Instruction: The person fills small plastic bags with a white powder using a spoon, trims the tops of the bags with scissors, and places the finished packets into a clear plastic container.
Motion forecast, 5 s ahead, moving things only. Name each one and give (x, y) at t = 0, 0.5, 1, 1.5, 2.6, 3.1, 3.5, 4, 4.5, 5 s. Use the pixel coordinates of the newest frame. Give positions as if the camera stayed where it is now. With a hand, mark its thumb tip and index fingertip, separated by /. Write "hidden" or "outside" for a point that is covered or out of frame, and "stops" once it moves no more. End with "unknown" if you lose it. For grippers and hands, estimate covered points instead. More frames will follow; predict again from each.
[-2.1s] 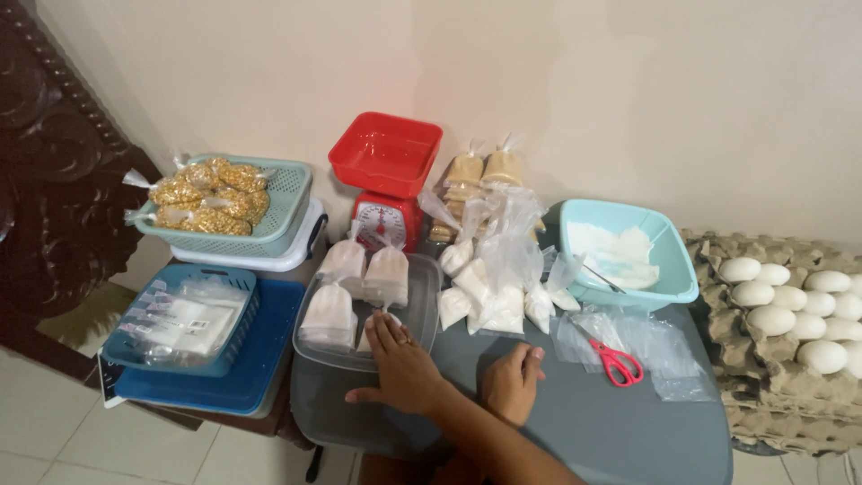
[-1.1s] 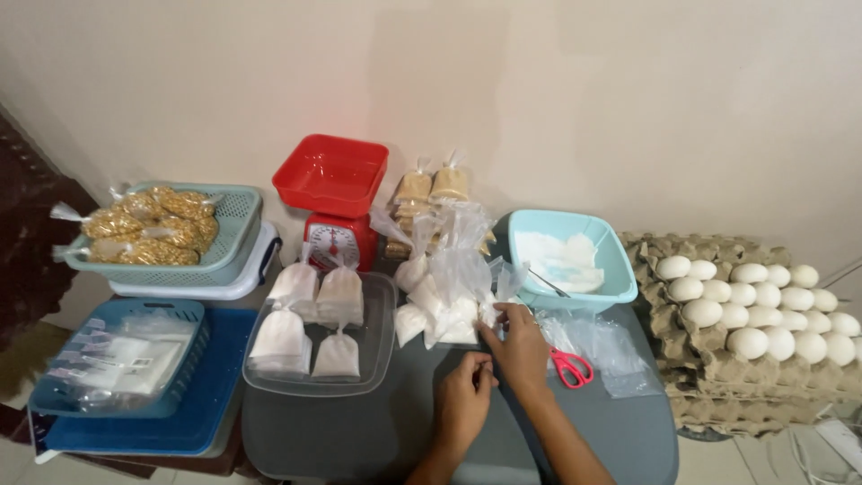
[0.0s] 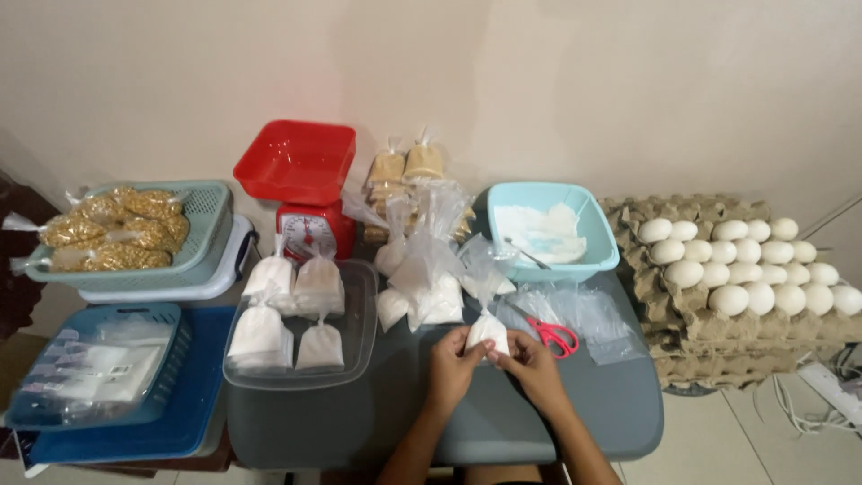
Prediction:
red-handled scissors: (550, 333) (550, 333) (550, 333) (550, 333) (550, 333) (550, 333) (550, 333) (557, 330) (561, 354) (547, 344)
small bag of white powder: (486, 335) (483, 353) (487, 361) (502, 381) (501, 381) (505, 389) stops
left hand: (489, 343)/(484, 335) (497, 346)/(489, 335) (496, 348)/(494, 347) (511, 351)/(505, 345) (503, 347)/(492, 347) (506, 359)/(518, 347) (505, 353)/(512, 344) (501, 352)/(508, 338) (497, 353)/(506, 321) (508, 356)/(510, 319)
right hand: (491, 354)/(492, 345) (491, 360)/(493, 329) (493, 358)/(494, 335) (509, 335)/(506, 342) (503, 321)/(515, 339) (521, 280)/(515, 282) (557, 318)/(557, 321) (565, 342)/(571, 341) (562, 372)/(565, 367) (541, 353)/(541, 352)

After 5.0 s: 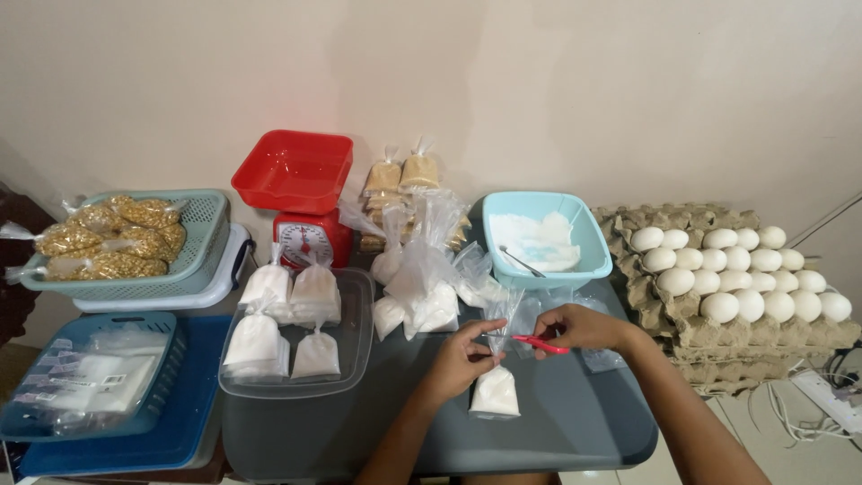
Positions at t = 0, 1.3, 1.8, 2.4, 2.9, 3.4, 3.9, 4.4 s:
red-handled scissors: (541, 345) (543, 341) (566, 350) (541, 344) stops
small bag of white powder: (494, 392) (496, 392) (495, 393) (494, 393) (491, 387) (482, 352) (478, 346) (477, 355)
left hand: (503, 357)/(505, 321) (497, 360)/(505, 319) (507, 363)/(515, 320) (512, 365)/(515, 319) (496, 345)/(488, 316) (487, 353)/(476, 328) (478, 342)/(477, 346) (475, 337)/(472, 354)
right hand: (536, 354)/(536, 354) (542, 353)/(540, 349) (572, 363)/(568, 361) (548, 356)/(552, 343) (492, 387)/(497, 360) (485, 344)/(483, 336) (488, 348)/(491, 323) (484, 337)/(484, 349)

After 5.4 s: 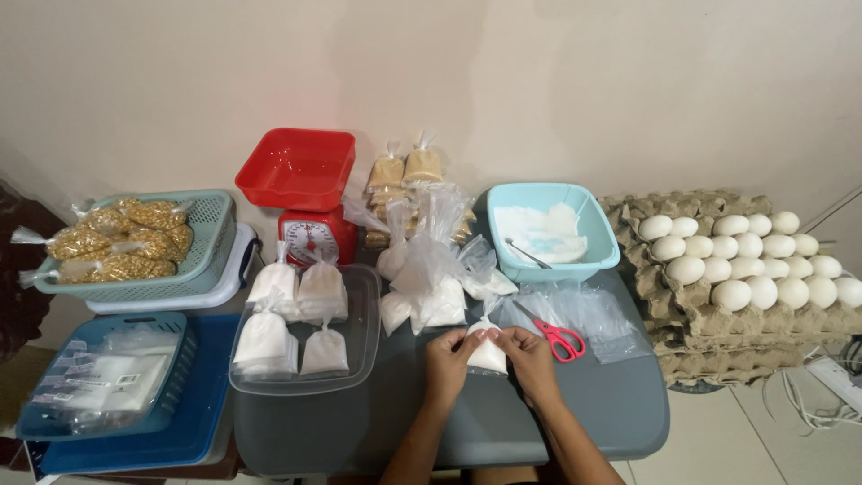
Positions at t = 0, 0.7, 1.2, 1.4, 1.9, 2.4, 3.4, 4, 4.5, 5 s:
small bag of white powder: (486, 348) (484, 344) (484, 338) (483, 337) (485, 341) (485, 338) (487, 334) (403, 338) (325, 345) (321, 349)
left hand: (482, 331)/(482, 343) (479, 330)/(475, 346) (481, 339)/(474, 320) (480, 339)/(476, 323) (483, 342)/(479, 326) (481, 341)/(478, 326) (477, 338)/(474, 323) (474, 344)/(479, 327) stops
right hand: (493, 331)/(496, 346) (489, 337)/(489, 343) (486, 343)/(487, 337) (486, 343)/(487, 336) (489, 335)/(497, 350) (490, 337)/(492, 340) (490, 332)/(492, 328) (406, 332)/(411, 327) (321, 333)/(332, 328) (294, 378)/(291, 337)

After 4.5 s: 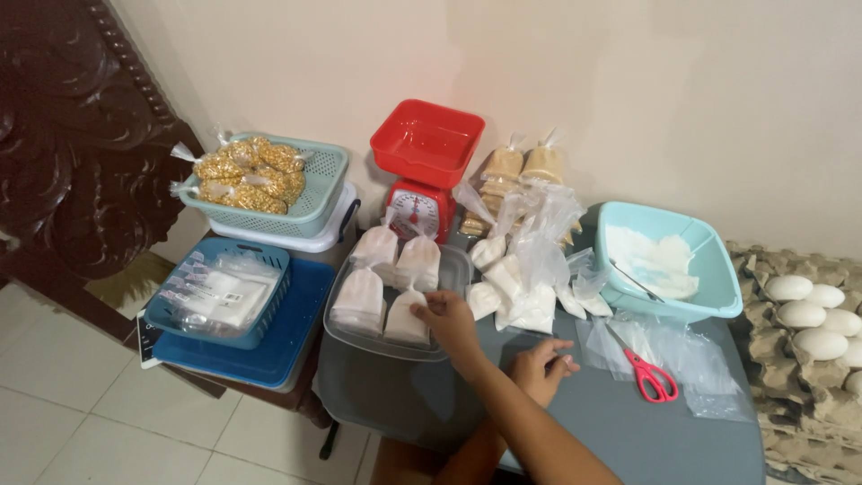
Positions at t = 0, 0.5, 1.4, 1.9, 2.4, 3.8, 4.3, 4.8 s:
small bag of white powder: (531, 309) (531, 309) (531, 309) (540, 311) (556, 360) (569, 388) (578, 369) (574, 366)
left hand: (566, 358)/(573, 346) (567, 360)/(573, 349) (546, 356)/(550, 343) (537, 313)/(539, 293) (563, 332)/(568, 316) (579, 359)/(567, 355) (594, 362)/(579, 330) (584, 349)/(575, 333)
right hand: (413, 304)/(422, 302) (385, 341)/(388, 301) (459, 346)/(456, 315) (591, 373)/(581, 360) (600, 363)/(588, 353) (594, 353)/(590, 343) (582, 371)/(582, 369) (574, 376)/(573, 361)

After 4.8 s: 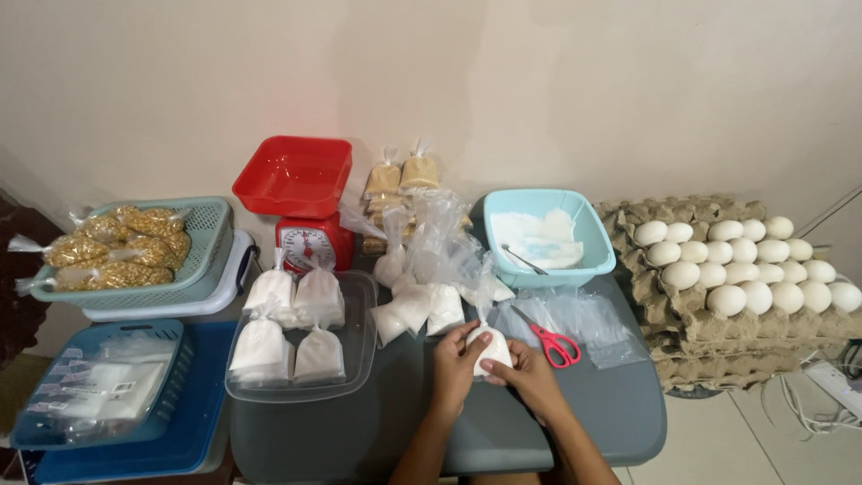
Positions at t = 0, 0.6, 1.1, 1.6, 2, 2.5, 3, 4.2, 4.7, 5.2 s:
red-handled scissors: (550, 342) (550, 342) (550, 342) (548, 341) (558, 338) (544, 337) (537, 330) (542, 332) (547, 336) (583, 339)
small bag of white powder: (489, 352) (493, 350) (484, 369) (486, 374) (484, 373) (486, 377) (487, 378) stops
left hand: (487, 334)/(481, 321) (490, 344)/(479, 335) (481, 340)/(485, 322) (485, 343)/(490, 321) (489, 336)/(496, 315) (488, 348)/(500, 307) (495, 349)/(504, 306) (498, 349)/(506, 307) (505, 352)/(512, 309) (510, 358)/(521, 315)
right hand: (484, 363)/(483, 348) (500, 342)/(492, 348) (486, 358)/(492, 370) (560, 355)/(573, 354) (568, 352)/(572, 352) (548, 348)/(545, 341) (537, 340)/(534, 334) (542, 344)/(539, 340) (544, 348)/(543, 345) (588, 352)/(584, 350)

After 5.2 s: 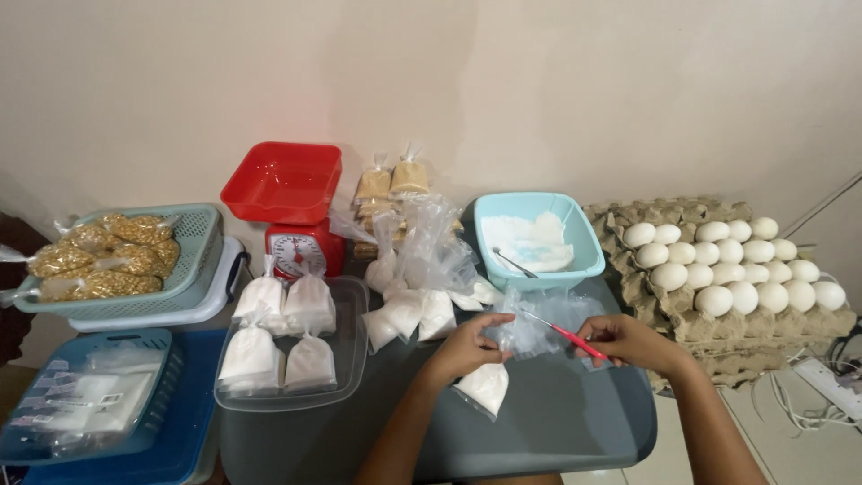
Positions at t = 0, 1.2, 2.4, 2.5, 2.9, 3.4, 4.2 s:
red-handled scissors: (574, 339) (543, 344) stops
small bag of white powder: (483, 385) (472, 375) (466, 362) (465, 360) (467, 353) (471, 350) (313, 353)
left hand: (502, 360)/(512, 317) (475, 333)/(463, 306) (463, 340)/(466, 340) (461, 342)/(459, 331) (467, 358)/(458, 330) (456, 348)/(449, 324) (464, 358)/(461, 329)
right hand: (578, 352)/(574, 350) (471, 373)/(472, 360) (467, 360)/(464, 348) (468, 366)/(465, 341) (471, 362)/(469, 340) (478, 349)/(473, 337) (324, 331)/(329, 331)

